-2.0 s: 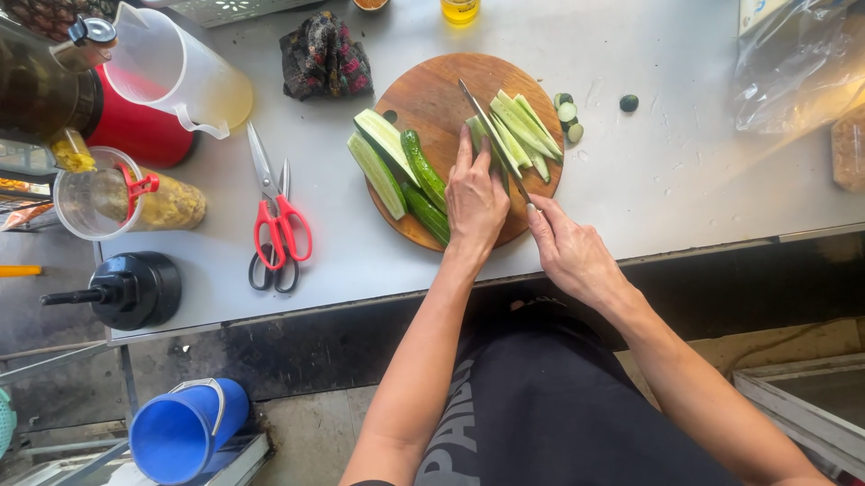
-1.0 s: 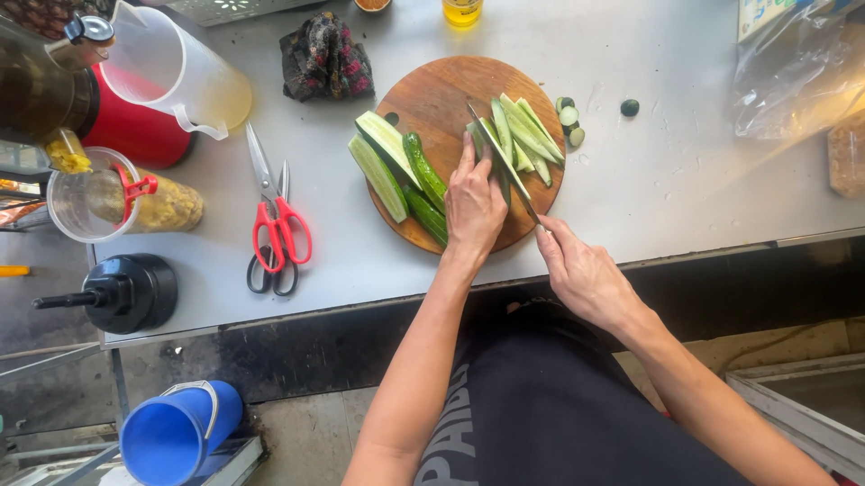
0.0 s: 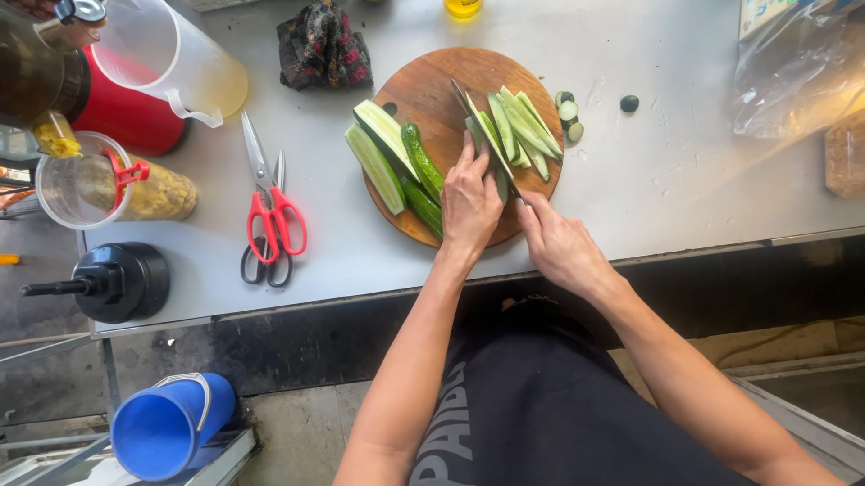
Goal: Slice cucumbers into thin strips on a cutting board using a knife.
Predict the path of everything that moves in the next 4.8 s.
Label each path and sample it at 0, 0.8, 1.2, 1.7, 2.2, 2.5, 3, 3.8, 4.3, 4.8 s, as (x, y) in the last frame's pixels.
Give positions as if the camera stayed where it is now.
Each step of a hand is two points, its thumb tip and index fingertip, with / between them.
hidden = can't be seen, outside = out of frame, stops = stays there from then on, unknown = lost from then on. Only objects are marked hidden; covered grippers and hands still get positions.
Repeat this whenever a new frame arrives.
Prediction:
short pale cucumber piece: (487, 151) (486, 154) (482, 152) (490, 166) (486, 162) (491, 173) (486, 168) stops

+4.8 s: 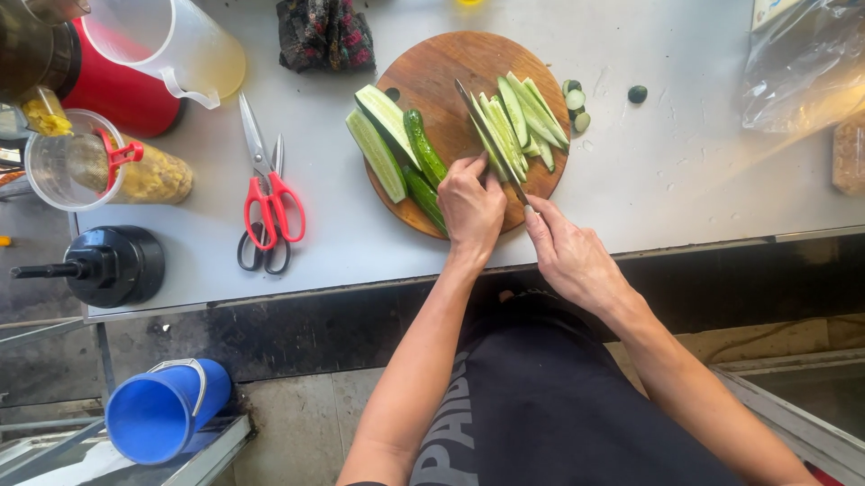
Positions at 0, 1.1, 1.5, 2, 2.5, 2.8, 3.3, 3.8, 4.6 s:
cleaver knife with wooden handle: (495, 144) (507, 136) (495, 150) (493, 146) (494, 144) (493, 144) (503, 161) (492, 148) (489, 147)
curved dark green cucumber half: (424, 146) (424, 146) (421, 131) (443, 141) (479, 156) stops
left hand: (494, 174)/(491, 151) (474, 157)/(470, 133) (445, 165)/(409, 116) (460, 163)/(430, 136) (480, 172)/(472, 144) (484, 171)/(485, 140) (485, 174)/(488, 142) (484, 176)/(481, 143) (480, 175)/(479, 143)
right hand: (528, 215)/(520, 201) (545, 207)/(533, 194) (533, 214)/(524, 200) (533, 211)/(524, 205) (530, 209)/(522, 196) (530, 211)/(520, 196) (541, 228)/(528, 213) (533, 214)/(522, 204) (530, 213)/(520, 202)

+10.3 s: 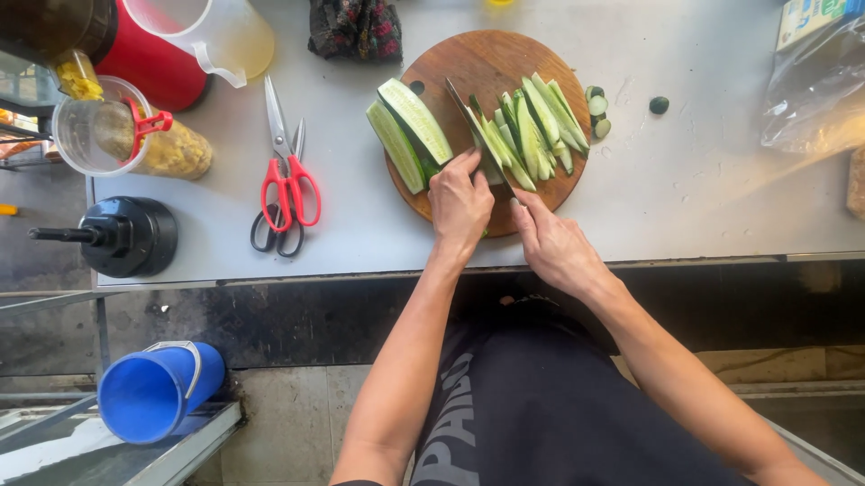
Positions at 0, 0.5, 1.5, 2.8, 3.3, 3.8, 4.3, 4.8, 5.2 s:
cleaver knife with wooden handle: (484, 140) (493, 155) (494, 149) (501, 149) (501, 173) (519, 167) (517, 174) (525, 189) (642, 179)
bunch of cucumber strips: (538, 127) (538, 127) (538, 127) (515, 123) (519, 121) (473, 124) (480, 118) (485, 119) (631, 65)
left hand: (481, 173)/(484, 146) (477, 164)/(480, 149) (478, 167)/(476, 153) (488, 147)/(467, 120) (506, 129)/(472, 95) (510, 114)/(460, 91) (508, 136)/(479, 91) (513, 143)/(487, 92) (668, 111)/(661, 34)
right hand: (518, 207)/(507, 196) (529, 221)/(519, 213) (529, 216)/(520, 206) (534, 210)/(533, 178) (529, 224)/(525, 191) (535, 205)/(530, 186) (543, 194)/(522, 186) (543, 203)/(520, 190) (656, 208)/(624, 188)

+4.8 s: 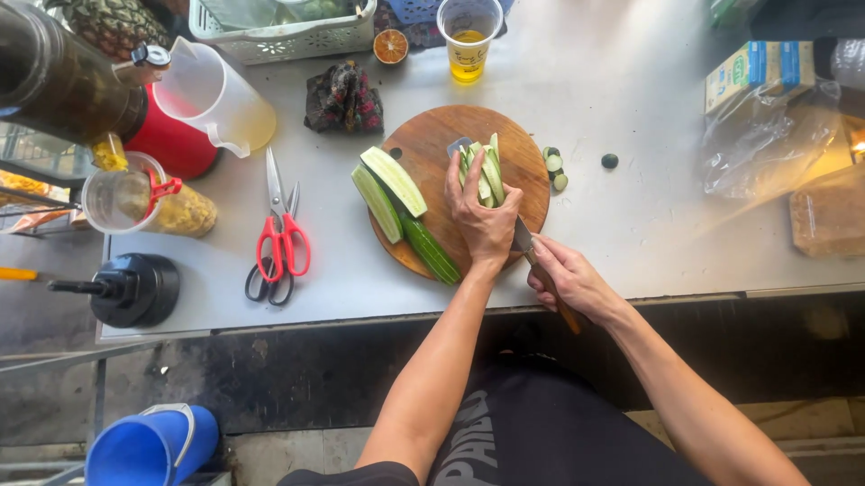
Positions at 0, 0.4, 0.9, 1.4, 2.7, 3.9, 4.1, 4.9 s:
cleaver knife with wooden handle: (520, 232) (622, 223) outside outside outside outside outside (562, 238)
bunch of cucumber strips: (482, 170) (607, 124) outside outside outside hidden hidden hidden
wide cucumber half with pale cut face: (393, 181) (393, 181) (393, 181) (393, 181) (393, 181) (393, 181) (393, 181) (399, 204)
left hand: (508, 190)/(483, 147) (642, 163)/(626, 101) outside outside outside outside outside (409, 222)/(377, 212)
right hand: (537, 245)/(517, 233) (637, 249)/(608, 230) outside outside outside outside outside (616, 281)/(587, 262)

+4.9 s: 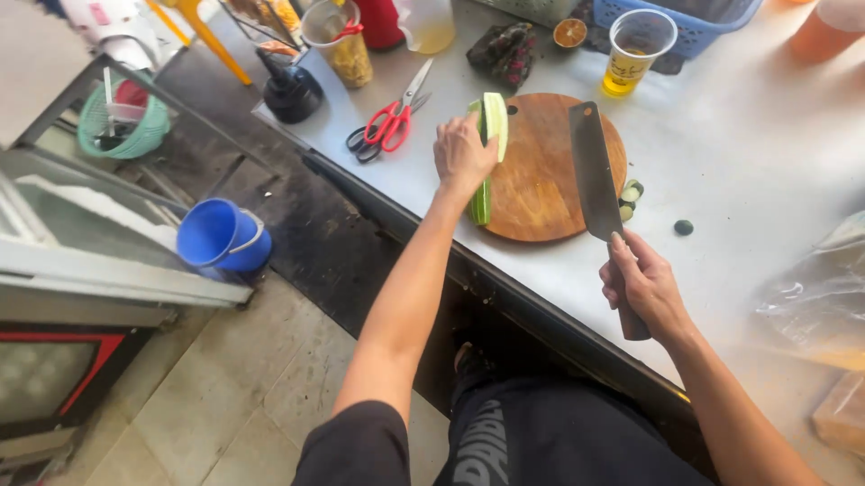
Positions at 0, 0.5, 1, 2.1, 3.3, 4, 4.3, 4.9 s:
cleaver knife with wooden handle: (599, 189) (568, 173) (540, 155) (532, 174) (529, 180) (525, 169) stops
wide cucumber half with pale cut face: (495, 126) (506, 182) (520, 192) stops
left hand: (494, 137)/(476, 119) (524, 155)/(520, 145) (520, 184)/(520, 163) (515, 191)/(525, 176) stops
right hand: (617, 240)/(604, 225) (566, 223)/(567, 209) (537, 212)/(543, 203) (532, 224)/(533, 215) stops

